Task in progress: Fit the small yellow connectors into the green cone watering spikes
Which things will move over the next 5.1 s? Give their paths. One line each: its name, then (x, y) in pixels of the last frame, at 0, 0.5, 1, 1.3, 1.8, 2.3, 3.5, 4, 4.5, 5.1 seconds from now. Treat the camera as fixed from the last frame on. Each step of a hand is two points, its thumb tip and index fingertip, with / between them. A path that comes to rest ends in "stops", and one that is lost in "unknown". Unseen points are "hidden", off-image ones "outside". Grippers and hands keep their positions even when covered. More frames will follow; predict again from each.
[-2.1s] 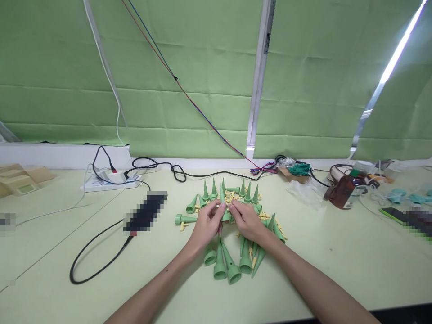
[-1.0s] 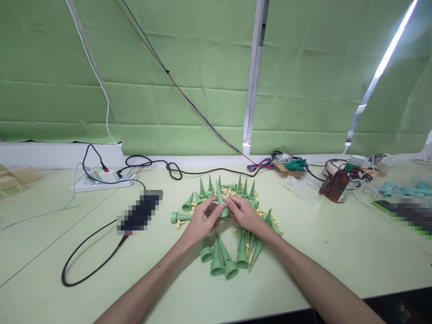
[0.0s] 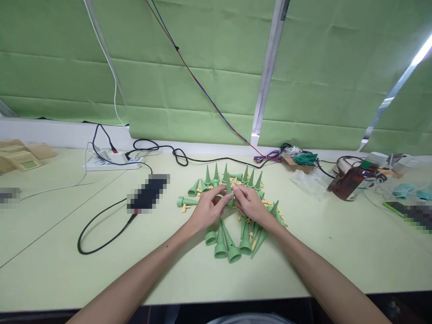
green cone watering spike: (229, 192) (231, 193) (230, 193) (229, 193) (228, 195) (230, 193) (224, 199) (224, 199) (224, 199) (225, 212)
small yellow connector: (233, 187) (233, 189) (232, 191) (232, 192) (231, 192) hidden (230, 193) (227, 202) (228, 203) (230, 214)
left hand: (232, 195)/(231, 198) (232, 198)/(229, 203) (233, 197)/(229, 204) (234, 196)/(225, 203) (234, 193)/(231, 200) (234, 197)/(227, 204) (230, 187)/(224, 201) (228, 188)/(225, 207) (228, 189)/(227, 206) (233, 202)/(228, 198)
right hand: (233, 187)/(239, 200) (233, 187)/(241, 204) (232, 187)/(241, 203) (232, 188)/(240, 202) (232, 189)/(238, 202) (234, 188)/(240, 202) (227, 195)/(238, 205) (225, 205)/(232, 211) (224, 205)/(233, 211) (233, 191)/(240, 200)

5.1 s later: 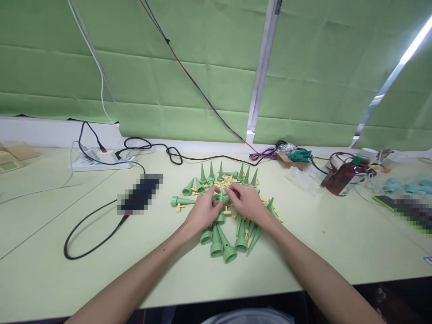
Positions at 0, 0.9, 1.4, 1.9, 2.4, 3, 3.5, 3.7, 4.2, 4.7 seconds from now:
small yellow connector: hidden hidden hidden hidden (247, 223) (223, 186) (223, 191) stops
left hand: (229, 200)/(223, 196) (222, 194)/(222, 194) (222, 194)/(222, 196) (221, 194)/(221, 195) (221, 195)/(223, 196) (220, 187)/(222, 195) (223, 190)/(224, 199) (223, 190)/(220, 201) (222, 189)/(216, 202) (221, 188)/(215, 201)
right hand: (228, 189)/(235, 199) (231, 189)/(229, 184) (235, 199)/(232, 197) (253, 230)/(253, 232) (257, 223)/(254, 231) (227, 189)/(224, 191) (227, 192)/(224, 194) (226, 193)/(224, 195) (225, 196)/(221, 196) (225, 196)/(221, 198)

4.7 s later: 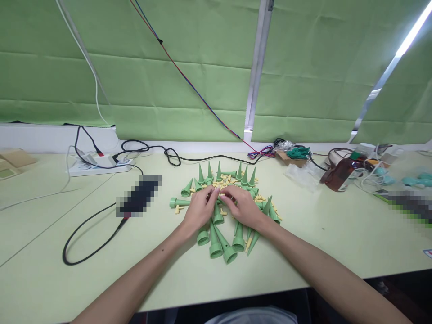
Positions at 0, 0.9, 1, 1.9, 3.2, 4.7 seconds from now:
green cone watering spike: (217, 215) (220, 213) (220, 213) (217, 194) (211, 194) (213, 196)
left hand: (219, 189)/(213, 202) (225, 206)/(226, 204) (225, 206)/(225, 204) (221, 189)/(217, 185) (220, 186)/(217, 192) (222, 189)/(218, 196)
right hand: (223, 196)/(219, 198) (227, 192)/(223, 194) (227, 193)/(223, 194) (229, 190)/(225, 189) (230, 187)/(226, 188) (223, 194)/(221, 199)

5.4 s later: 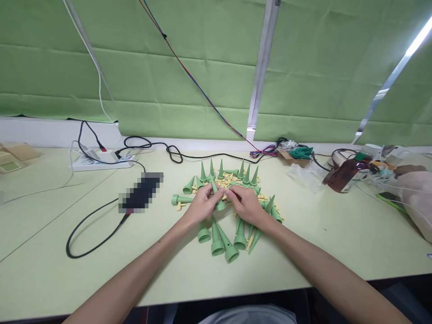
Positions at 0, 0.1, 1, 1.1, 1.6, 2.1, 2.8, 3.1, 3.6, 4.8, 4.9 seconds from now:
right hand: (227, 191)/(232, 203) (227, 191)/(233, 204) (230, 186)/(239, 205) (231, 186)/(235, 201) (227, 191)/(232, 203) (226, 189)/(236, 210) (226, 192)/(221, 193) (227, 193)/(225, 199) (226, 192)/(233, 205) stops

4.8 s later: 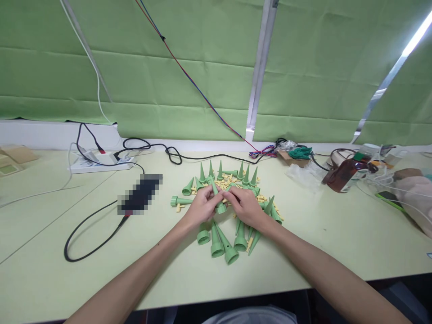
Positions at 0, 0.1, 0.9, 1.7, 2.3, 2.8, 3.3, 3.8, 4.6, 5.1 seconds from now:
right hand: (225, 193)/(231, 205) (225, 192)/(232, 205) (224, 196)/(221, 191) (224, 196)/(226, 203) (225, 198)/(222, 195) (224, 197)/(228, 203) (225, 197)/(221, 195) (224, 197)/(229, 205) (225, 199)/(225, 202) (224, 198)/(228, 205)

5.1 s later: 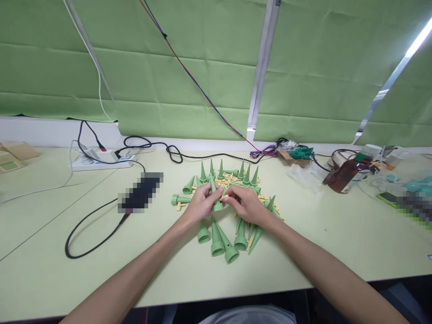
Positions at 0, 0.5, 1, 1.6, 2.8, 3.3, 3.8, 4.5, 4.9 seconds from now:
green cone watering spike: (215, 195) (216, 196) (223, 198) (240, 192) (277, 146) (256, 178) (256, 176) (256, 176) hidden
small yellow connector: (225, 198) (225, 199) hidden hidden (284, 136) (262, 175) (264, 175) (264, 175) hidden
left hand: (226, 188)/(220, 197) (226, 188)/(221, 197) (230, 199)/(227, 205) (246, 194)/(244, 196) (299, 211)/(288, 214) (302, 219)/(298, 211) (305, 218)/(297, 213) (301, 218)/(294, 209) (262, 187)/(266, 184)
right hand: (225, 198)/(228, 204) (224, 197)/(230, 205) (225, 190)/(225, 190) (244, 173)/(244, 179) (280, 131)/(281, 137) (248, 157)/(251, 160) (19, 247)/(60, 258) (176, 181)/(144, 219) (193, 174)/(182, 202)

